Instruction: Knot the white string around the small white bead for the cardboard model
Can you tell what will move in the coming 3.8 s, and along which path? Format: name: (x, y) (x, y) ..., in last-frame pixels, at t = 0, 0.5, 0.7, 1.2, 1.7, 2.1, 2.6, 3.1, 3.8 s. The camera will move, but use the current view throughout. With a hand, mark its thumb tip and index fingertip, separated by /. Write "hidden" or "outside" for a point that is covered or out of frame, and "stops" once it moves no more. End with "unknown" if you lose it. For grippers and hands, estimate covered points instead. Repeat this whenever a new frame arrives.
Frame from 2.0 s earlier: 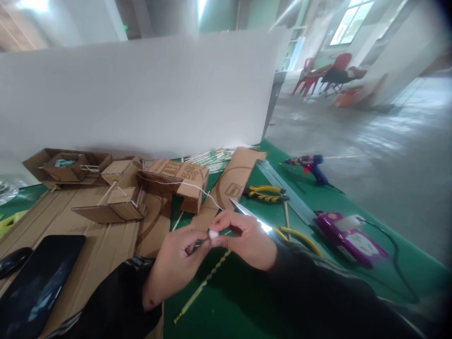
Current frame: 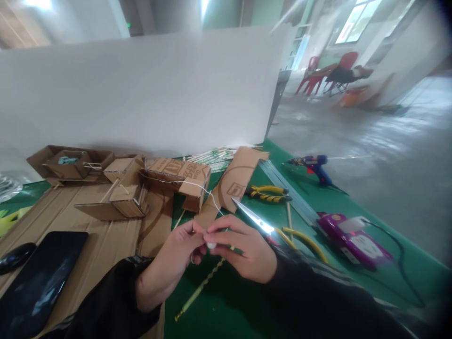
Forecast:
small white bead: (211, 245) (215, 227) (214, 229) (213, 237) (213, 237) (214, 237) (211, 244) (211, 243) (217, 234)
left hand: (212, 232)/(204, 241) (212, 239)/(215, 245) (209, 239)/(212, 244) (207, 237)/(210, 239) (207, 235)/(207, 238) (205, 241)/(209, 245) (209, 231)/(207, 234) (211, 229)/(206, 238) (216, 237)/(217, 244)
right hand: (214, 245)/(204, 240) (218, 229)/(209, 222) (217, 230)/(205, 221) (211, 241)/(203, 236) (213, 238)/(207, 221) (211, 242)/(212, 236) (212, 248)/(210, 245) (214, 245)/(209, 236) (214, 239)/(214, 233)

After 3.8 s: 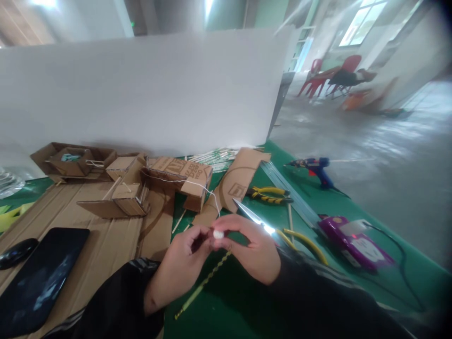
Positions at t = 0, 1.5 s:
left hand: (218, 236)/(218, 244) (210, 235)/(208, 237)

